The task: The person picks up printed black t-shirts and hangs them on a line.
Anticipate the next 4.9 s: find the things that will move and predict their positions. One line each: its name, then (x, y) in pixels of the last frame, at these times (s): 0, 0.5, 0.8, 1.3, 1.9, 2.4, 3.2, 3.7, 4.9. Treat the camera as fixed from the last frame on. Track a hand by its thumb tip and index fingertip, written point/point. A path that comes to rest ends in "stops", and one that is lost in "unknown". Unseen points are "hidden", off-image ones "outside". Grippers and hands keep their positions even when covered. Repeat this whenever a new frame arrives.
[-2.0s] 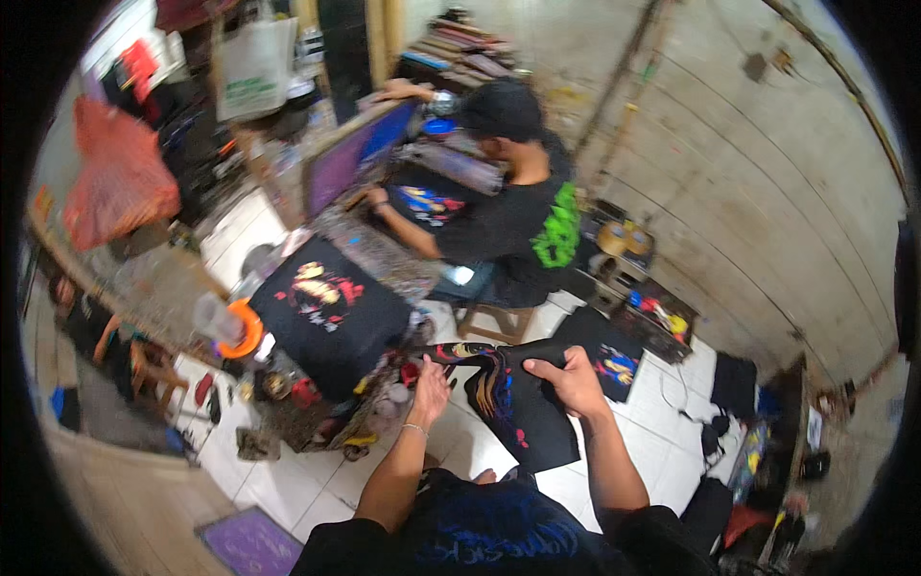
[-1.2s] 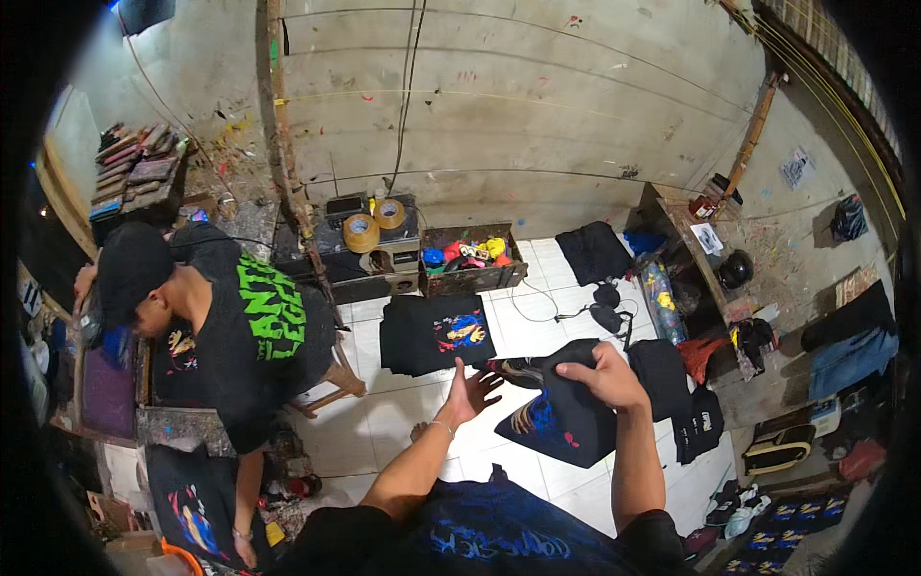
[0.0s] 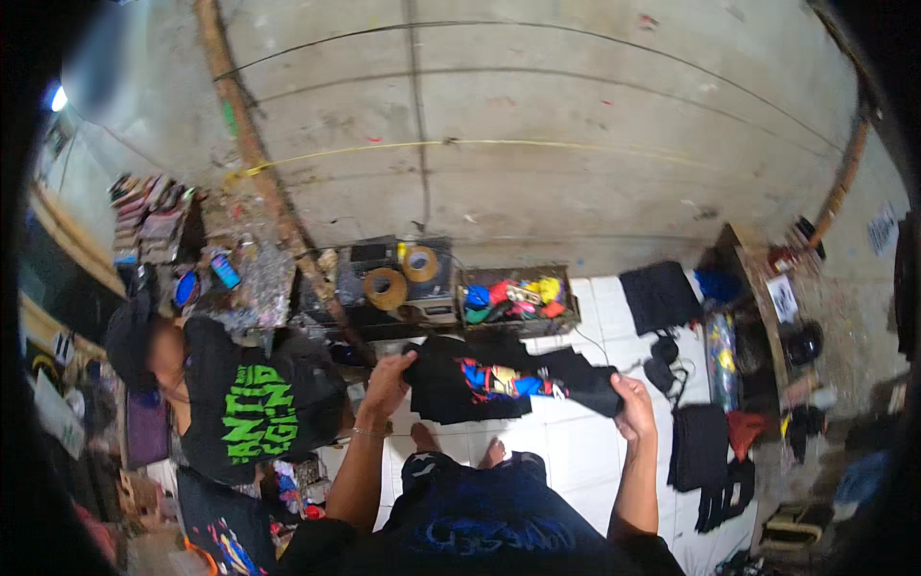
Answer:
black printed t-shirt: (511, 382) (390, 247) (384, 262) (380, 260) stops
black printed t-shirt: (227, 536) (227, 536) (227, 536) (227, 536) (227, 536) (227, 536) (227, 536) (227, 536) (264, 559)
left hand: (409, 357)/(418, 363) (309, 254)/(314, 266) (327, 258)/(325, 265) (322, 260)/(314, 248) (350, 309)/(349, 302) (397, 548)/(402, 550) outside outside outside
right hand: (612, 381)/(602, 382) (483, 244)/(477, 241) (445, 253)/(442, 251) (445, 245)/(449, 250) (462, 327)/(465, 331) (534, 441)/(533, 443) (365, 528)/(372, 528) (294, 559)/(296, 558) outside

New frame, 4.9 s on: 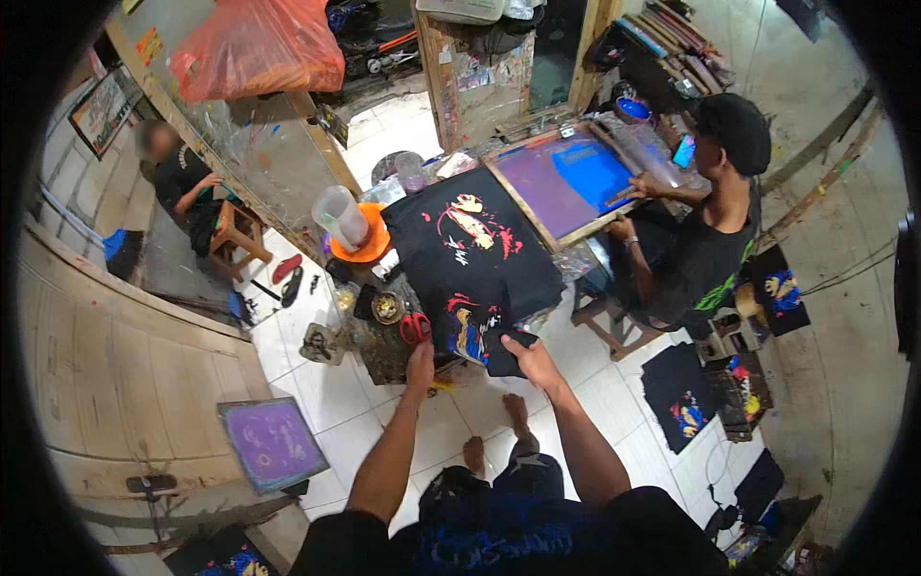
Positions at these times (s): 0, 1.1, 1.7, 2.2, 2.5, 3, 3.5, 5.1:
black printed t-shirt: (472, 325) (729, 493) (792, 423) (815, 381) (800, 389) (803, 371) stops
left hand: (428, 347)/(434, 350) (735, 447)/(735, 454) (803, 376)/(795, 378) (812, 349)/(806, 349) (805, 343)/(801, 337) (804, 337)/(806, 328) (748, 418)/(741, 414) (553, 455)/(552, 456)
right hand: (507, 342)/(504, 343) (760, 528)/(753, 525) (813, 452)/(811, 452) (828, 413)/(827, 418) (820, 411)/(817, 411) (815, 405)/(812, 410) (797, 430)/(795, 431) (475, 369)/(478, 372)

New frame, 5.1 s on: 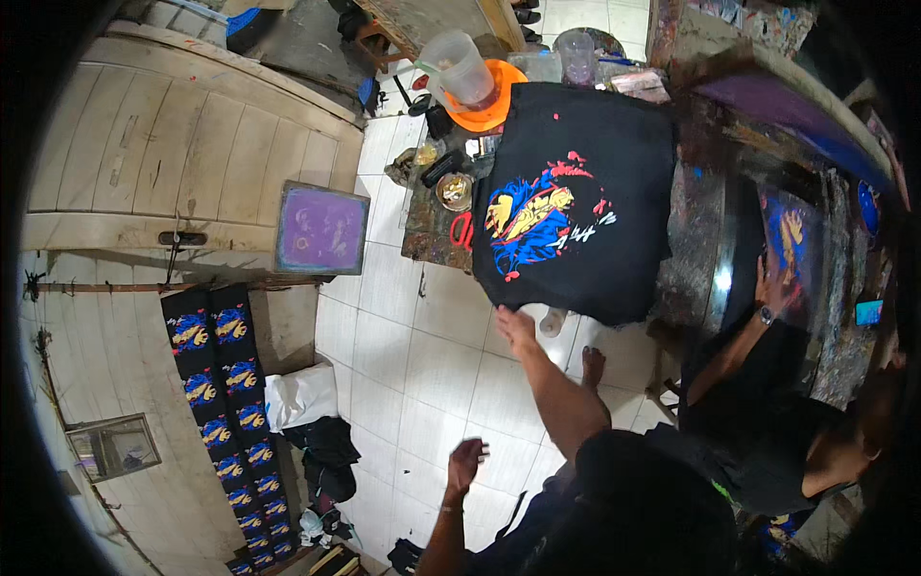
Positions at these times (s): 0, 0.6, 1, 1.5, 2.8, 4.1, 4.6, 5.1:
black printed t-shirt: (561, 209) (542, 282) (549, 269) (558, 285) (608, 469) outside outside outside
red-handled scissors: (462, 230) (462, 230) (462, 230) (474, 262) (401, 257) (411, 234) stops
left hand: (477, 444)/(480, 441) (478, 376)/(486, 371) (457, 362)/(467, 362) (457, 300)/(466, 303) (391, 261)/(396, 266) (579, 561)/(573, 566) outside outside
right hand: (499, 310)/(501, 313) (562, 336)/(557, 327) (553, 321)/(563, 317) (560, 332)/(568, 344) (576, 509)/(595, 513) outside outside outside

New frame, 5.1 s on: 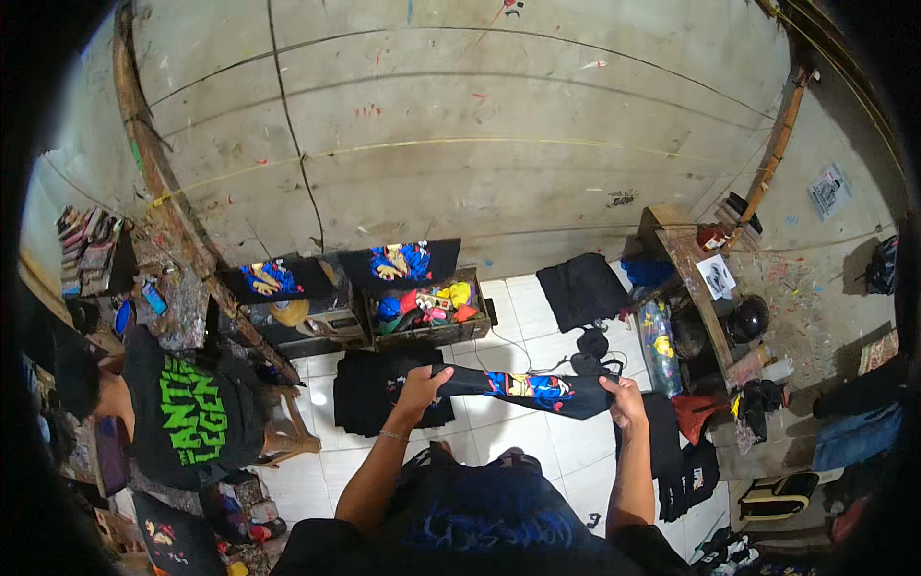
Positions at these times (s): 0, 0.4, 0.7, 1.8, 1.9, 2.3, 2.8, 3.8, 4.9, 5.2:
black printed t-shirt: (527, 389) (535, 237) (541, 238) (535, 251) stops
black printed t-shirt: hidden hidden hidden hidden hidden (175, 547) (175, 547) (177, 551) outside outside
left hand: (448, 373)/(447, 384) (475, 233)/(478, 238) (490, 243)/(485, 252) (461, 360)/(454, 363) (449, 429)/(445, 435) outside outside outside (340, 549)/(379, 562) (459, 549)/(483, 546)
right hand: (602, 377)/(603, 379) (602, 246)/(604, 244) (590, 238)/(592, 240) (572, 323)/(572, 322) (550, 366)/(548, 361) (439, 452)/(441, 454) (320, 525)/(326, 525) (205, 557)/(207, 563) outside (637, 568)/(624, 562)

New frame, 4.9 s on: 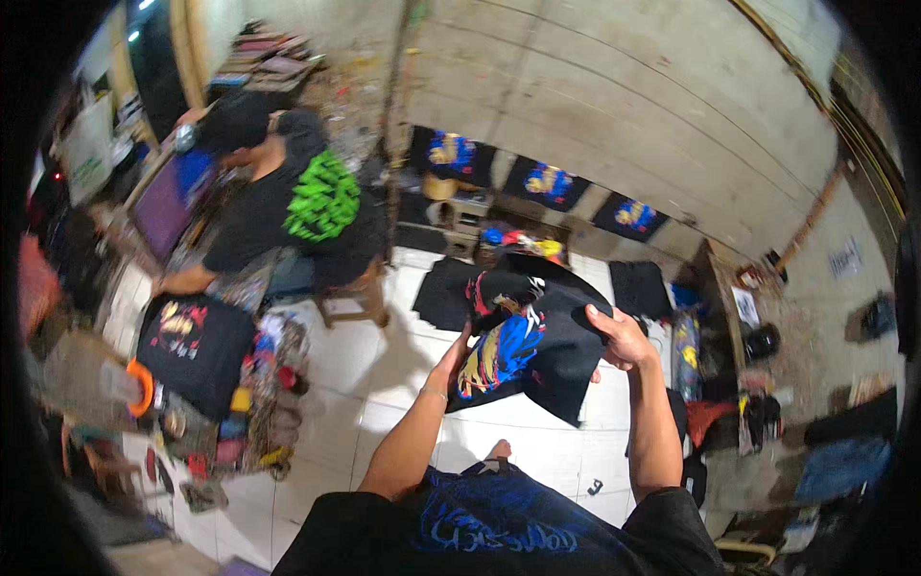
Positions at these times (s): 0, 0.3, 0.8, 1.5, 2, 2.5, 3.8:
black printed t-shirt: (521, 340) (643, 371) (678, 366) (706, 272) (711, 235) (700, 250) (698, 249)
left hand: (468, 324)/(495, 350) (580, 336)/(593, 346) (653, 326)/(652, 330) (683, 241)/(679, 245) (693, 223)/(694, 226) (684, 233)/(681, 232) (598, 455)/(594, 458)
right hand: (589, 304)/(578, 320) (711, 362)/(696, 372) (711, 381)/(707, 380) (732, 287)/(732, 290) (732, 249)/(730, 251) (721, 254)/(722, 259) (607, 336)/(604, 336)

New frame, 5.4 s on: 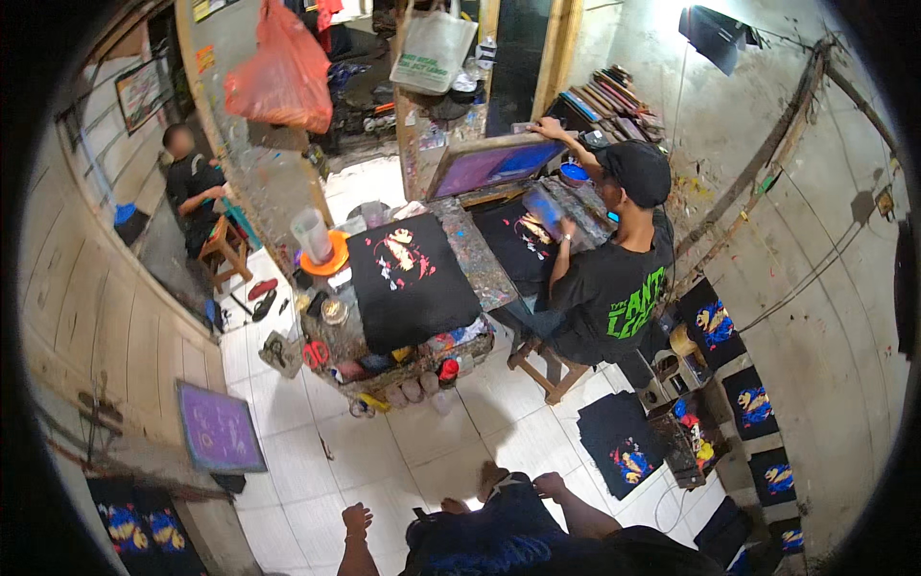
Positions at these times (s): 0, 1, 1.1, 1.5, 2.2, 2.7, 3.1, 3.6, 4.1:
left hand: (363, 504)/(364, 506) (387, 410)/(387, 414) (389, 401)/(388, 403) (372, 381)/(374, 382) (344, 376)/(339, 375) (355, 362)/(353, 361) (350, 367)/(347, 366) (337, 380)/(337, 383) (335, 396)/(337, 403)
right hand: (534, 486)/(532, 485) (498, 409)/(502, 406) (504, 411)/(507, 412) (499, 421)/(500, 421) (455, 407)/(459, 413) (451, 407)/(453, 411) (450, 400)/(450, 411) (443, 340)/(440, 343) (456, 276)/(450, 273)

